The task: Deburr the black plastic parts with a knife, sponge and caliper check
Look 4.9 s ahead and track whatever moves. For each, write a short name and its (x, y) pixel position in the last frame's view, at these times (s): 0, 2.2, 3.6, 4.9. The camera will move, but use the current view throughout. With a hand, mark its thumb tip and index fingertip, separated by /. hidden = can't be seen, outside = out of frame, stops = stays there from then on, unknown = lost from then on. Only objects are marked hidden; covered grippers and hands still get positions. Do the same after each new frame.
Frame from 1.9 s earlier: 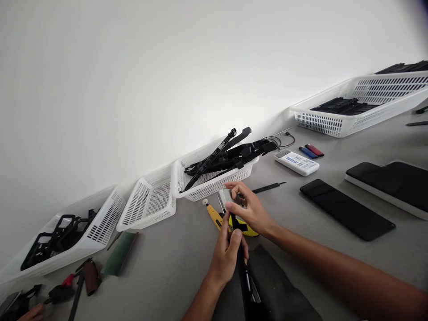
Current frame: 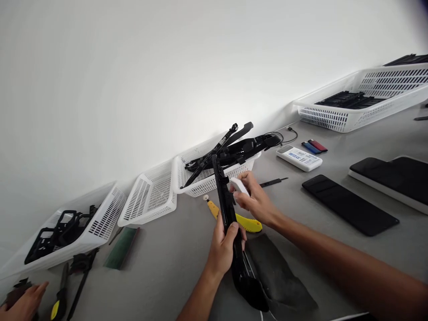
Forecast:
long black plastic handle part: (231, 227) hidden (222, 249) (219, 244)
white and grey sanding sponge: (239, 187) (235, 189) (228, 230) (224, 230)
right hand: (232, 190)/(236, 184) (229, 192)/(230, 174) (224, 238)/(212, 221) (219, 243)/(207, 221)

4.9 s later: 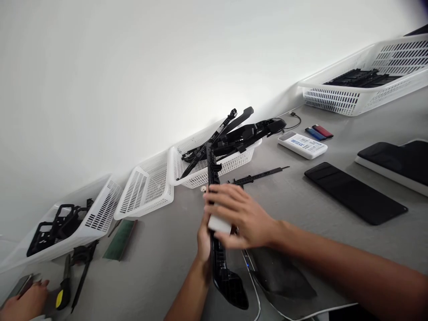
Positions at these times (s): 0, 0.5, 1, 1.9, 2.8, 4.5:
long black plastic handle part: (217, 236) (221, 238) (226, 219) (239, 239) (239, 246) (223, 231)
white and grey sanding sponge: (221, 223) (221, 218) (238, 181) (243, 179) (226, 196) (226, 195)
left hand: (209, 206)/(215, 194) (211, 211)/(214, 198) (224, 213)/(219, 191) (245, 227)/(241, 206) (240, 220)/(243, 223) (214, 207)/(226, 195)
right hand: (216, 237)/(203, 214) (216, 228)/(206, 205) (228, 189)/(225, 177) (234, 187)/(236, 177) (220, 209)/(226, 197) (219, 210)/(217, 191)

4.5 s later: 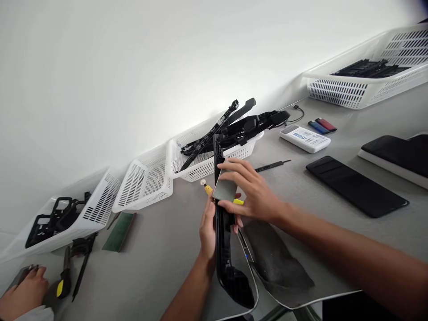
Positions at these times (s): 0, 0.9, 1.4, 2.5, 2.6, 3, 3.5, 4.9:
long black plastic handle part: (223, 223) (215, 201) (217, 191) (219, 195) (218, 197) (213, 186) (234, 190) (209, 174)
white and grey sanding sponge: (226, 187) (215, 217) (227, 171) (229, 178) (225, 185) (222, 190) (235, 165) (223, 190)
left hand: (213, 199)/(226, 188) (205, 194)/(210, 192) (221, 200)/(212, 180) (216, 197)/(220, 191) (213, 196)/(222, 193) (203, 194)/(218, 191) (247, 220)/(230, 181) (228, 206)/(217, 184)
right hand: (218, 202)/(216, 183) (217, 232)/(203, 214) (238, 176)/(223, 164) (227, 172)/(232, 167) (226, 173)/(230, 169) (221, 185)/(227, 181) (236, 162)/(240, 160) (222, 182)/(226, 181)

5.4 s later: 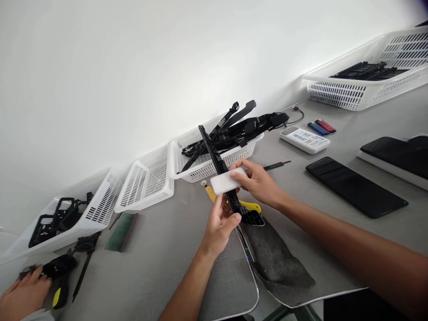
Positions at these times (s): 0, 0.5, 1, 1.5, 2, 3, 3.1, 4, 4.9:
long black plastic handle part: (223, 174) (212, 171) (213, 175) (213, 178) (233, 187) (219, 210) (224, 210) (221, 191) (214, 171)
white and grey sanding sponge: (228, 181) (225, 187) (224, 199) (232, 168) (236, 165) (218, 194) (223, 185) (224, 183) (217, 185)
left hand: (243, 212)/(232, 183) (214, 196)/(213, 183) (216, 198)/(211, 181) (213, 195)/(212, 181) (243, 216)/(229, 185) (212, 197)/(230, 220) (219, 199)/(236, 214) (220, 199)/(224, 191) (219, 200)/(219, 183)
right hand: (229, 172)/(233, 173) (224, 180)/(229, 184) (225, 187)/(227, 189) (232, 171)/(228, 166) (235, 175)/(233, 170) (224, 201)/(218, 200) (226, 195)/(219, 194) (228, 192)/(212, 184) (225, 196)/(209, 184)

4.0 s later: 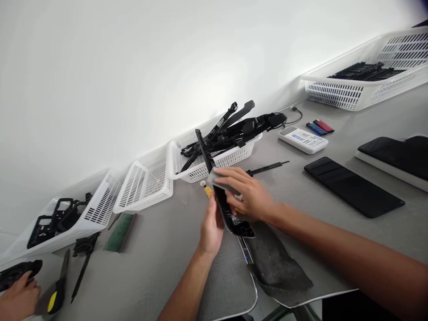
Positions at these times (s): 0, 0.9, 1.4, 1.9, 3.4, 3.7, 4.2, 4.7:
long black plastic handle part: (219, 192) (213, 172) (214, 177) (206, 176) (218, 208) (220, 224) (224, 222) (224, 224)
white and grey sanding sponge: (222, 184) (216, 185) (210, 201) (209, 198) (216, 184) (221, 186) (222, 179) (221, 183)
left hand: (218, 199)/(222, 192) (218, 200)/(217, 184) (210, 198)/(207, 188) (200, 196)/(204, 195) (210, 197)/(225, 200) (213, 197)/(227, 203) (216, 199)/(229, 201) (220, 201)/(231, 200)
right hand: (227, 192)/(211, 185) (223, 196)/(207, 184) (223, 212)/(208, 210) (221, 213)/(209, 212) (227, 194)/(220, 195) (229, 194)/(221, 193) (227, 191)/(220, 188) (226, 193)/(220, 193)

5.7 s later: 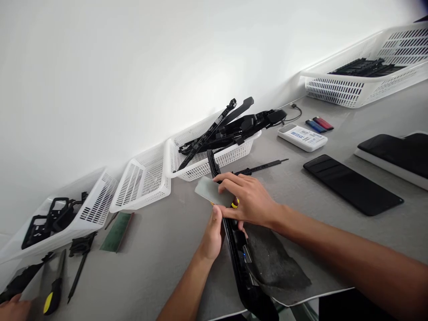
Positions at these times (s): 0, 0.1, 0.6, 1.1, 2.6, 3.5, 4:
long black plastic handle part: (233, 236) (228, 235) (226, 238) (219, 237) (225, 214) (227, 200) (200, 190)
white and grey sanding sponge: (212, 192) (214, 188) (214, 191) (211, 193) (225, 177) (225, 174) (213, 211)
left hand: (216, 204)/(232, 218) (213, 203)/(230, 214) (209, 197)/(231, 215) (197, 195)/(224, 215) (218, 203)/(235, 198) (236, 218)/(231, 189) (189, 192)/(206, 192)
right hand: (215, 204)/(222, 196) (217, 200)/(222, 194) (222, 198)/(219, 189) (221, 202)/(216, 193) (226, 188)/(218, 171) (225, 180)/(222, 169) (221, 219)/(210, 212)

